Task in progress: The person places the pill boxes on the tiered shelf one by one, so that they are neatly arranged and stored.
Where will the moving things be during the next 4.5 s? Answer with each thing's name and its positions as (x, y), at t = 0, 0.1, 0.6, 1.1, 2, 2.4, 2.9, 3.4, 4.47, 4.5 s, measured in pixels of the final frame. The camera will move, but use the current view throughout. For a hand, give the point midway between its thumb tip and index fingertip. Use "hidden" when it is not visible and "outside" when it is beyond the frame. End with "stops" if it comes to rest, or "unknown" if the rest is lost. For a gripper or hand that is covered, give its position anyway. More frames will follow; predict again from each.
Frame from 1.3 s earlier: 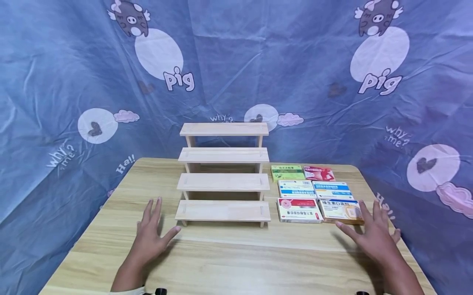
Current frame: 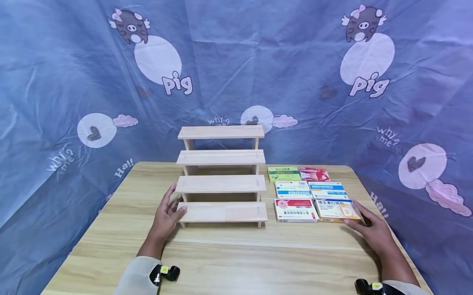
orange and white pill box: (337, 210) (337, 210) (336, 210) (337, 210) (339, 210) (340, 207) (344, 203) (341, 198) (330, 183) (329, 182)
right hand: (358, 211) (357, 212) (355, 214) (356, 214) (358, 212) (360, 210) (364, 208) (360, 206) (348, 191) (347, 190)

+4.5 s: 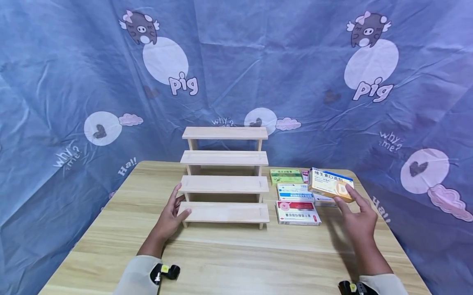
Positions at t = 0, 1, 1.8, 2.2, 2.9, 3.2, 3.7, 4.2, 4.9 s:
orange and white pill box: (332, 184) (300, 156) (273, 142) (256, 128) (226, 126) (217, 123) (209, 125) (209, 126) (208, 130)
right hand: (350, 193) (317, 161) (288, 148) (272, 135) (239, 127) (229, 123) (220, 124) (218, 123) (218, 129)

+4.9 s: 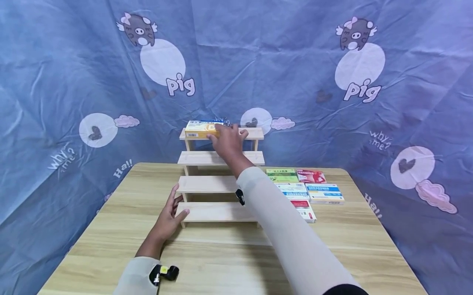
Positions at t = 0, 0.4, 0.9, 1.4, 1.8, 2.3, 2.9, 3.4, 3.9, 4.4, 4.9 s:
right hand: (214, 128) (215, 128) (219, 132) (231, 135) (243, 141) (255, 154) (279, 162) (305, 166) (325, 173) (343, 176) (348, 178)

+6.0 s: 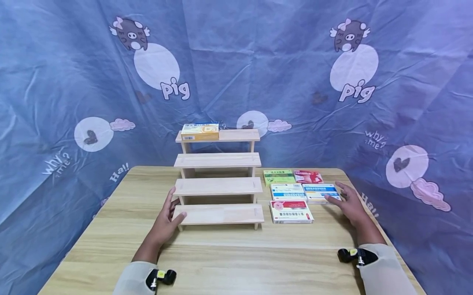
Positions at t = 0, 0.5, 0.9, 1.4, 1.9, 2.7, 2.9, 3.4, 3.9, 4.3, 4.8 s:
white pill box with blue and yellow stripes: (321, 192) (321, 192) (322, 193) (322, 193) (322, 193) (322, 193) (322, 193) (324, 194) (327, 190) (330, 183) (329, 179)
right hand: (338, 191) (335, 196) (334, 197) (334, 197) (333, 197) (335, 196) (335, 196) (338, 195) (341, 191) (343, 186) (341, 181)

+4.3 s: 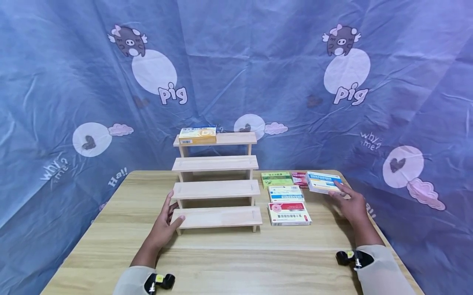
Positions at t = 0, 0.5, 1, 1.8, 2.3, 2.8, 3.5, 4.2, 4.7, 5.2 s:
white pill box with blue and yellow stripes: (324, 183) (323, 179) (320, 174) (308, 152) (302, 141) (285, 132) (265, 126) (247, 127) (239, 130) (235, 134)
right hand: (340, 187) (338, 182) (336, 177) (325, 155) (319, 145) (299, 136) (276, 130) (258, 129) (249, 130) (245, 133)

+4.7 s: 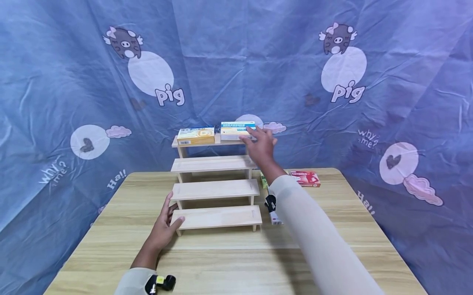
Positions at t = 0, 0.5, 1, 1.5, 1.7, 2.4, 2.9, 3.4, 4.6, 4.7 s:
right hand: (248, 130) (244, 133) (243, 134) (246, 132) (248, 133) (270, 138) (280, 145) (296, 155) (317, 172) (319, 173)

